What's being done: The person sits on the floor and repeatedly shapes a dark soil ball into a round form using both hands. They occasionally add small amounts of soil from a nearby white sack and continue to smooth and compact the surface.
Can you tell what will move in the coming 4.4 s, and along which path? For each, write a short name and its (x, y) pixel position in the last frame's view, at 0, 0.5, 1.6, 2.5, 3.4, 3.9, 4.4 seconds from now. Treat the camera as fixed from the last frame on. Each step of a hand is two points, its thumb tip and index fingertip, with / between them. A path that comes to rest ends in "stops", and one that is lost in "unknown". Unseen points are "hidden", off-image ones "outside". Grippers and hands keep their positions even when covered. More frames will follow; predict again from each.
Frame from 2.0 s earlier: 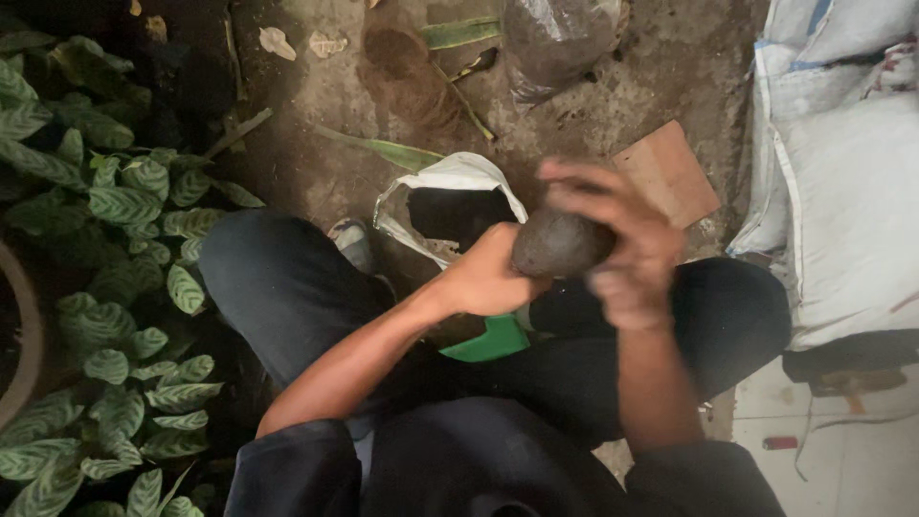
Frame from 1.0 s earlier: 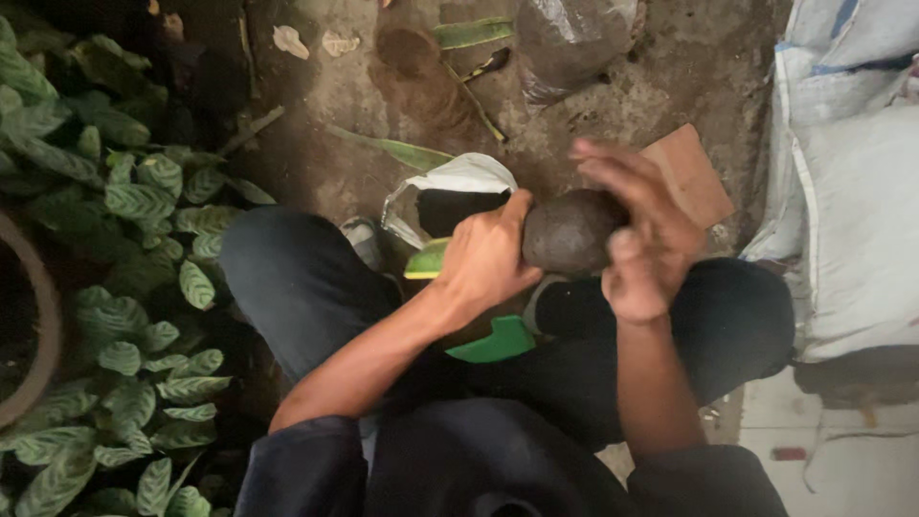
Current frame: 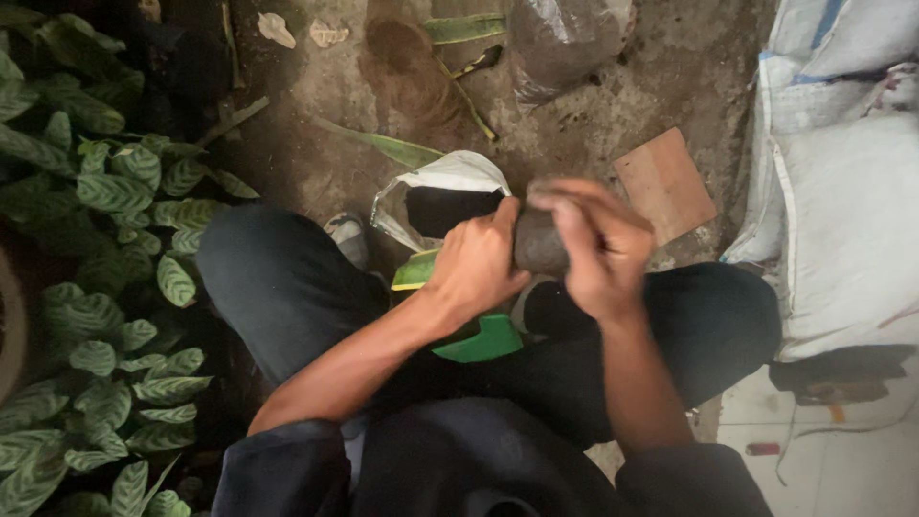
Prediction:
dark soil ball with snake plant leaves: (546, 241) (549, 259) (552, 275) (555, 259) (569, 257) (547, 265) (541, 246)
left hand: (521, 269)/(512, 213) (533, 283)/(534, 264) (539, 333)/(553, 317) (545, 296)/(549, 282) (543, 307)/(551, 284) (555, 308)/(566, 271) (543, 260)/(538, 211)
right hand: (563, 194)/(540, 188) (553, 227)/(539, 231) (559, 256)/(543, 256) (560, 216)/(547, 211) (634, 256)/(589, 208) (544, 246)/(530, 228) (546, 200)/(536, 195)

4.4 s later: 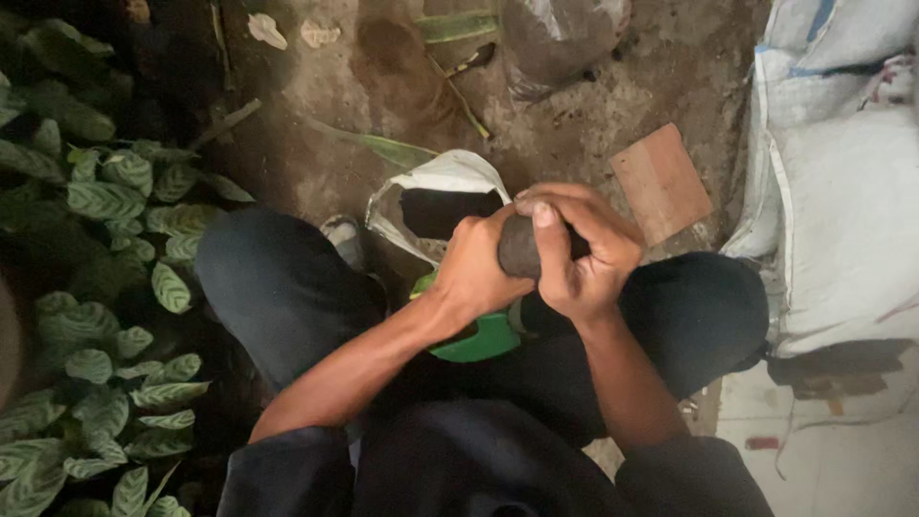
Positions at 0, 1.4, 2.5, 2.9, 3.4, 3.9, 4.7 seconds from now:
dark soil ball with snake plant leaves: (537, 246) (547, 227) (547, 255) (534, 263) (529, 276) (529, 254) (547, 236)
left hand: (540, 259)/(534, 211) (524, 257)/(524, 202) (523, 295)/(532, 272) (534, 284)/(544, 253) (532, 296)/(556, 262) (533, 262)/(524, 206) (522, 263)/(516, 200)
right hand: (541, 200)/(531, 196) (561, 217)/(558, 180) (579, 282)/(555, 201) (522, 241)/(509, 232) (513, 262)/(506, 256) (546, 216)/(526, 205) (569, 227)/(551, 183)

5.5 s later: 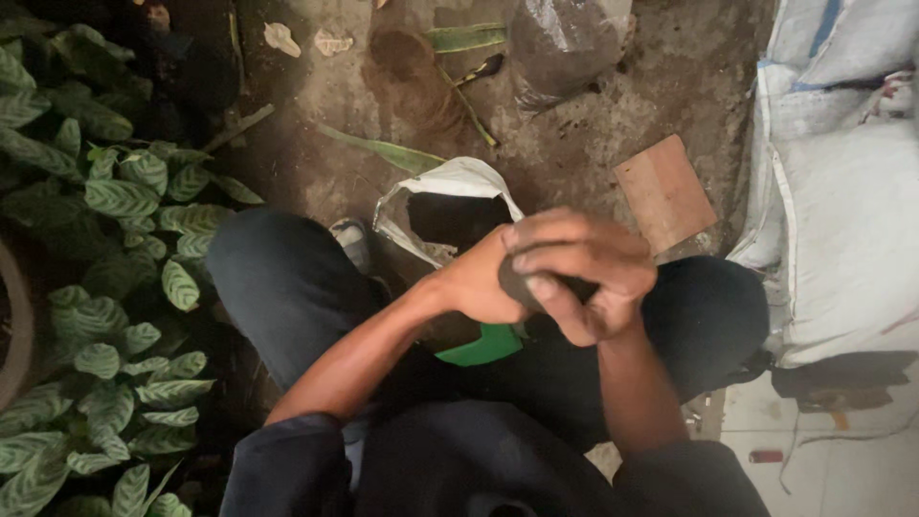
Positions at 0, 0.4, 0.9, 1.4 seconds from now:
left hand: (537, 294)/(549, 274) (528, 316)/(555, 289) (523, 324)/(546, 285) (515, 339)/(528, 321)
right hand: (532, 271)/(524, 255) (531, 307)/(531, 250) (526, 317)/(522, 284) (511, 303)/(505, 286)

